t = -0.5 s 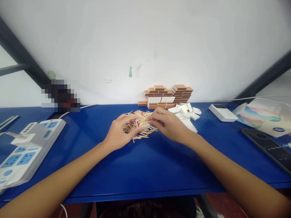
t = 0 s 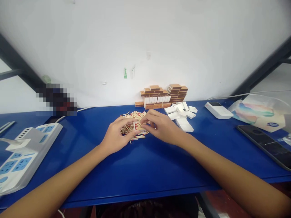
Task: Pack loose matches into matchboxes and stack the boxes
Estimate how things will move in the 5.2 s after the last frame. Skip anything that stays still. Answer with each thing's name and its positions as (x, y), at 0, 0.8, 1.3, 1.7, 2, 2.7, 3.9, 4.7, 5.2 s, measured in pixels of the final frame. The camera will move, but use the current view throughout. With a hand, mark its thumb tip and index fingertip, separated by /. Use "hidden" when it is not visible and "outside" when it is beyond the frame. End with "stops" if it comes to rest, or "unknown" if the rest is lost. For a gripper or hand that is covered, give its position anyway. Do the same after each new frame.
left hand: (139, 131)/(138, 121) (139, 133)/(139, 122) (138, 130)/(136, 121) (140, 132)/(138, 123) (140, 134)/(139, 124) (140, 134)/(139, 124) (141, 135)/(140, 125) stops
right hand: (144, 125)/(142, 125) (145, 125)/(145, 127) (146, 122)/(144, 123) (144, 124)/(141, 128) (142, 129)/(141, 131) (142, 128)/(143, 130) (144, 128)/(144, 129) (141, 131)/(142, 131) (142, 130)/(145, 131)

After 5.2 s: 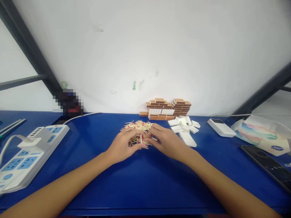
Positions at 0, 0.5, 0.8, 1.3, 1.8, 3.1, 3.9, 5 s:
white matchbox tray with matches: (144, 139) (141, 130) (141, 129) (142, 131) (142, 133) (141, 131) (142, 133) (143, 134)
left hand: (147, 145)/(145, 134) (140, 134)/(137, 125) (140, 135)/(137, 125) (141, 136)/(139, 127) (143, 138)/(140, 130) (140, 134)/(138, 126) (142, 137)/(140, 128) (143, 138)/(141, 130)
right hand: (147, 139)/(149, 140) (154, 139)/(154, 138) (153, 143)/(153, 143) (153, 144)/(154, 144) (155, 132)/(158, 134) (157, 138)/(159, 140) (157, 136)/(159, 137) (156, 135)/(159, 139)

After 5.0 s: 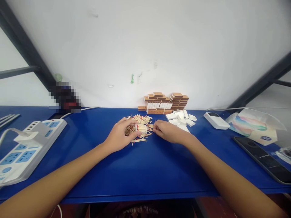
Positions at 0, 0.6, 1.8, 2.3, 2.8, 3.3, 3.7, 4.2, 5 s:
white matchbox tray with matches: (141, 128) (142, 127) (138, 122) (140, 124) (141, 126) (143, 129) (142, 129) (142, 127) (142, 126)
left hand: (141, 132)/(139, 124) (142, 132)/(138, 124) (137, 126)/(135, 119) (140, 129)/(136, 121) (141, 131)/(138, 123) (145, 134)/(142, 126) (143, 133)/(140, 124) stops
right hand: (154, 129)/(157, 132) (151, 125)/(153, 126) (153, 129)/(153, 127) (153, 128)/(157, 130) (152, 126)/(155, 126) (150, 129)/(150, 129) (148, 130)/(150, 128) (149, 124)/(152, 129) (148, 128)/(151, 130)

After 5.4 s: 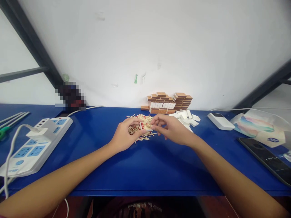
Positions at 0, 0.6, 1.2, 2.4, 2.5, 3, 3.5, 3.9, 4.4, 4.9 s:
white matchbox tray with matches: (146, 125) (147, 129) (141, 119) (142, 122) (142, 122) (143, 123) (143, 123) (144, 124) (145, 127) (145, 127)
left hand: (147, 131)/(142, 123) (148, 132)/(145, 124) (140, 123)/(137, 117) (142, 126)/(139, 118) (142, 126)/(139, 118) (143, 128)/(140, 120) (143, 128)/(140, 120) (144, 129)/(140, 121) (147, 132)/(143, 124) (147, 132)/(144, 124)
right hand: (151, 127)/(152, 126) (152, 125)/(151, 127) (160, 127)/(162, 127) (153, 133)/(158, 134) (155, 132)/(159, 134) (156, 131)/(159, 132) (157, 131)/(160, 133) (158, 118)/(159, 120) (152, 126)/(153, 127) (151, 127)/(153, 128)

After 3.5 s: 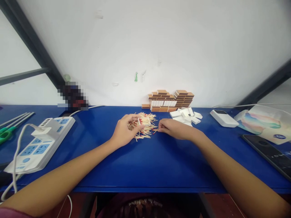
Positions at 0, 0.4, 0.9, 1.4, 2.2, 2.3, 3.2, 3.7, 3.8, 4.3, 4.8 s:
white matchbox tray with matches: (144, 121) (145, 122) (146, 124) (146, 125) (146, 125) (146, 125) (147, 128) (147, 128) (147, 128) (147, 125) (147, 124)
left hand: (144, 126)/(141, 118) (145, 127)/(141, 119) (148, 130)/(144, 122) (148, 130)/(145, 122) (148, 130)/(145, 122) (147, 130)/(145, 122) (149, 134)/(147, 124) (150, 135)/(146, 125) (149, 135)/(146, 125) (149, 131)/(144, 122) (147, 130)/(144, 121)
right hand: (159, 129)/(162, 131) (159, 116)/(160, 118) (153, 124)/(154, 125) (152, 124)/(154, 126) (147, 125)/(152, 128) (146, 129)/(152, 131) (148, 130)/(151, 133) (149, 129)/(152, 133) (150, 128)/(153, 131) (151, 123)/(153, 125) (152, 125)/(153, 127)

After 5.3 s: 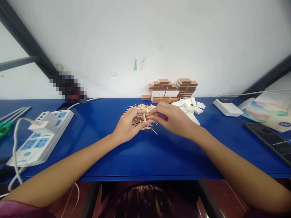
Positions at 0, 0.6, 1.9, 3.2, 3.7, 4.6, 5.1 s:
white matchbox tray with matches: (149, 117) (149, 115) (148, 115) (150, 118) (148, 115) (145, 111) (142, 109)
left hand: (151, 124)/(147, 114) (148, 120)/(144, 112) (149, 121)/(145, 113) (151, 124)/(148, 116) (148, 119)/(144, 113) (143, 115)/(140, 109) (141, 113)/(137, 107)
right hand: (151, 116)/(152, 118) (158, 126)/(159, 127) (165, 99)/(167, 103) (149, 120)/(153, 122) (192, 90)/(197, 95) (186, 105)/(184, 105) (180, 80)/(187, 79)

